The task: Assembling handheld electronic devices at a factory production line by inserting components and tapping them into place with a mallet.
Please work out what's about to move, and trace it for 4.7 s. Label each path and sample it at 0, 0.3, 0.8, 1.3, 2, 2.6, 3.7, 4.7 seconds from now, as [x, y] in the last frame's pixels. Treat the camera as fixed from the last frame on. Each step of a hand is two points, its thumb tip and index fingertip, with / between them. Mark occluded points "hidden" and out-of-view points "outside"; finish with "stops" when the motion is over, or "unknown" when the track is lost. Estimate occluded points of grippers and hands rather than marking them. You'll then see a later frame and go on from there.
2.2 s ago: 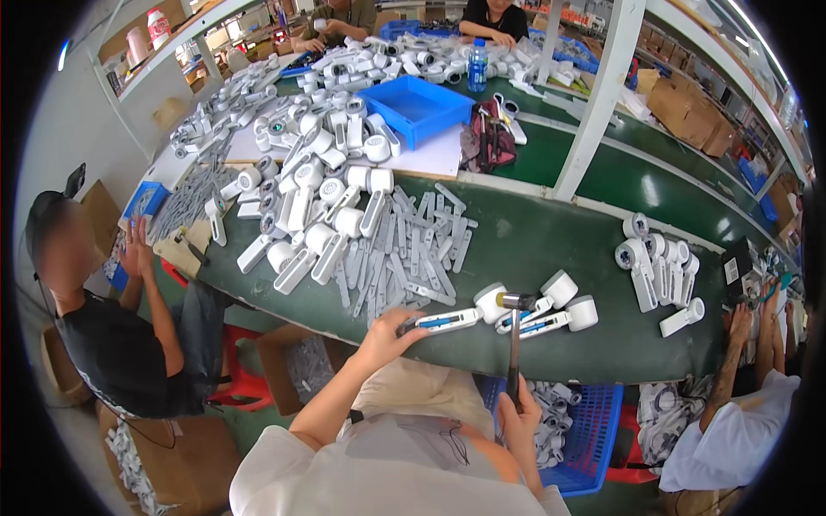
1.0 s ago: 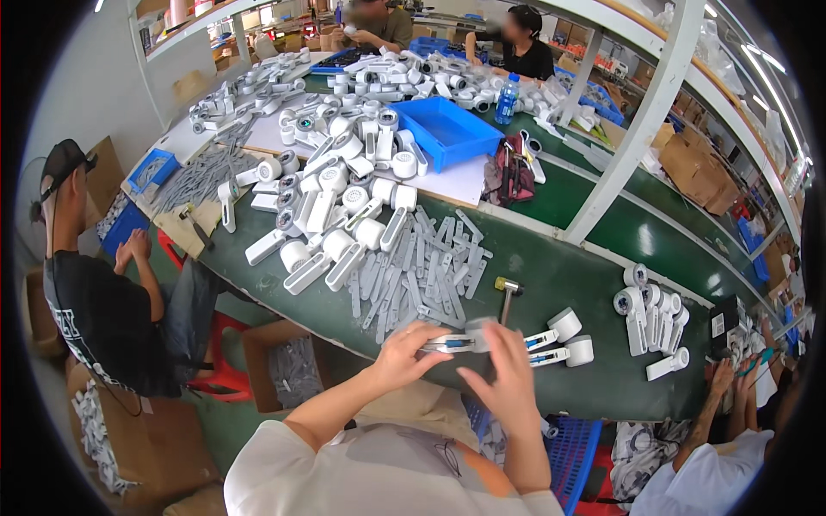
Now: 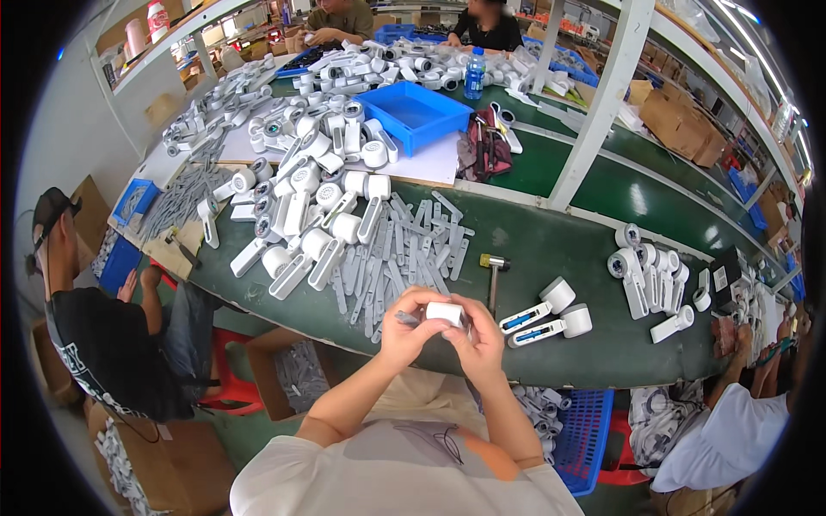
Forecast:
mallet with yellow tip: [493, 292] [493, 292] [493, 292] [493, 292] [494, 297] [517, 315] [467, 366] [475, 375]
white handheld fan body: [443, 315] [422, 324] [451, 331] [458, 324] [449, 333] stops
grey plastic cover strip: [407, 317] [389, 325] [405, 326] [440, 336] [435, 335] [437, 338] [424, 342] [424, 344]
left hand: [447, 322]/[440, 299] [413, 327]/[412, 307] [402, 332]/[404, 317] [435, 345]/[441, 325] [424, 337]/[430, 325] [426, 344]/[433, 329] [428, 344]/[427, 339] [422, 357]/[416, 340]
right hand: [444, 326]/[454, 300] [423, 340]/[430, 313] [417, 344]/[414, 330] [461, 335]/[460, 329] [485, 357]/[498, 313] [496, 378]/[516, 336] [491, 413]/[493, 384] [486, 418]/[495, 387]

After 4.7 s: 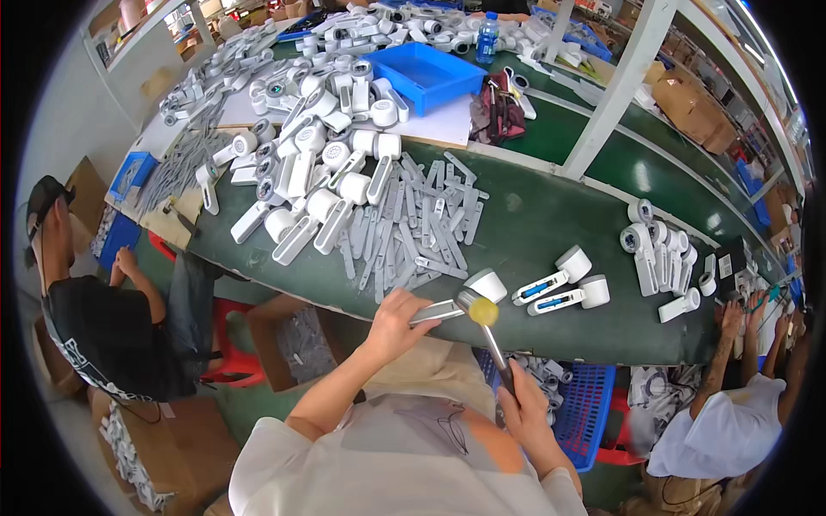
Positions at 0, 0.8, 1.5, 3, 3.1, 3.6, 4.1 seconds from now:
mallet with yellow tip: [493, 344] [466, 343] [457, 347] [478, 340] [467, 347] [511, 330] [506, 315]
grey plastic cover strip: [435, 311] [448, 307] [452, 306] [436, 310] [440, 308] [442, 306] [458, 294]
left hand: [432, 324]/[427, 307] [438, 321]/[432, 303] [425, 325]/[416, 310] [428, 323]/[423, 307] [428, 324]/[423, 308] [428, 322]/[423, 308] [448, 311]/[453, 284]
right hand: [499, 389]/[509, 357] [486, 390]/[491, 361] [480, 390]/[482, 360] [491, 388]/[495, 360] [485, 390]/[489, 362] [508, 378]/[518, 350] [511, 361]/[518, 335]

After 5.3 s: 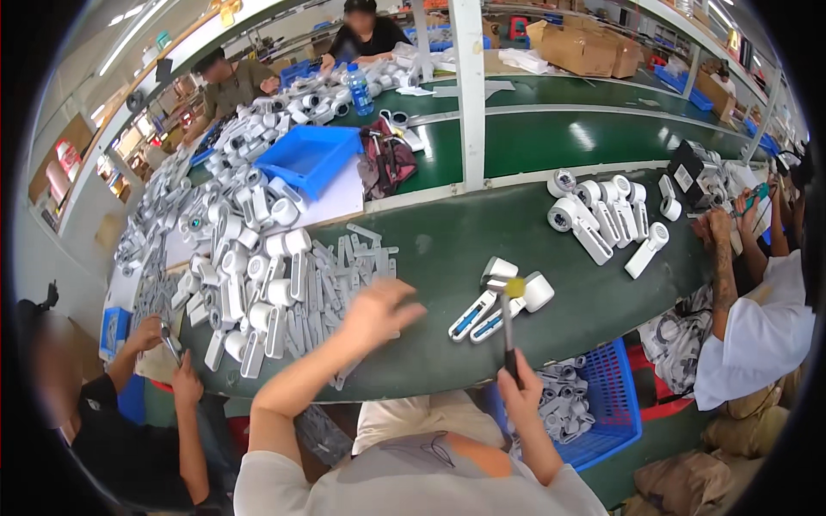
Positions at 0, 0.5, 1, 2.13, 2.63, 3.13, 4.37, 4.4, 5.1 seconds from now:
mallet with yellow tip: [507, 324] [534, 298] [530, 299] [511, 315] [462, 325] [485, 334] [479, 349] [481, 347] [487, 348]
white handheld fan body: [485, 298] [483, 298] [447, 324] [434, 327] stops
grey plastic cover strip: hidden hidden hidden [433, 362] [448, 352] [415, 328] [425, 333] [425, 334] [433, 334]
left hand: [409, 306]/[403, 288] [460, 332]/[451, 317] [414, 349]/[405, 332] [415, 359]/[428, 355] [434, 365]/[435, 345] [408, 337]/[408, 326] [432, 337]/[431, 327] [431, 336]/[430, 327] [432, 339]/[430, 335]
right hand: [501, 372]/[509, 349] [519, 342]/[528, 315] [518, 343]/[525, 317] [499, 364]/[502, 337] [443, 380]/[456, 354] [469, 388]/[480, 360] [495, 392]/[495, 364] [495, 391]/[496, 363] [500, 390]/[503, 362]

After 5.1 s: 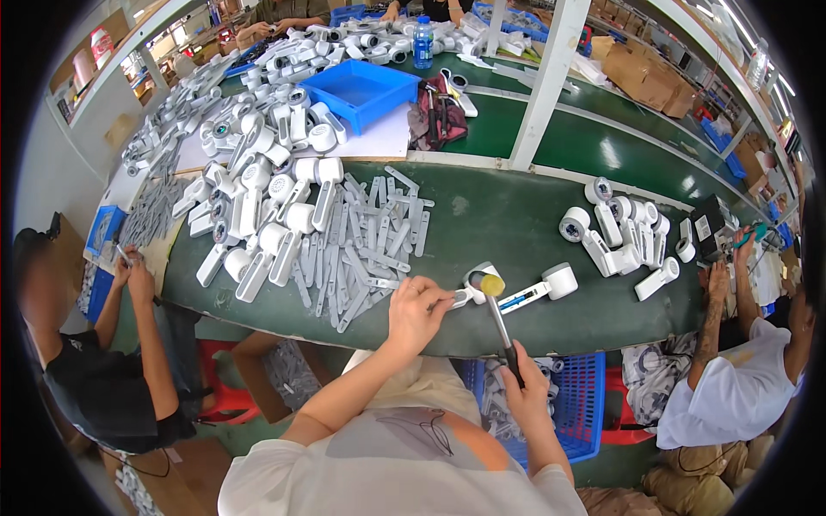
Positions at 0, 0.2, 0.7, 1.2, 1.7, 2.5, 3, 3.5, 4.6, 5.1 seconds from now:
mallet with yellow tip: [501, 325] [496, 321] [501, 329] [482, 339] [448, 343] [452, 344] [479, 335] [505, 327] [510, 318] [536, 329]
white handheld fan body: [465, 293] [465, 293] [464, 294] [458, 294] [460, 294] [461, 293] [460, 293] [463, 293] [279, 168] hidden
grey plastic cover strip: [452, 298] [444, 299] [443, 302] [433, 309] [442, 303] [446, 302] [434, 308] [442, 304] hidden hidden
left hand: [449, 303]/[449, 298] [447, 302]/[445, 295] [446, 310]/[439, 288] [438, 316]/[429, 301] [425, 322]/[417, 303] [426, 324]/[418, 308] [427, 322]/[421, 307] [429, 321]/[423, 306] [307, 190]/[300, 169] [389, 232]/[379, 224]
right hand: [502, 369]/[513, 342] [505, 370]/[515, 342] [505, 374]/[514, 344] [491, 384]/[494, 357] [474, 388]/[475, 359] [475, 388]/[478, 361] [492, 378]/[497, 352] [507, 372]/[515, 348] [504, 365]/[511, 344] [522, 373]/[534, 352]

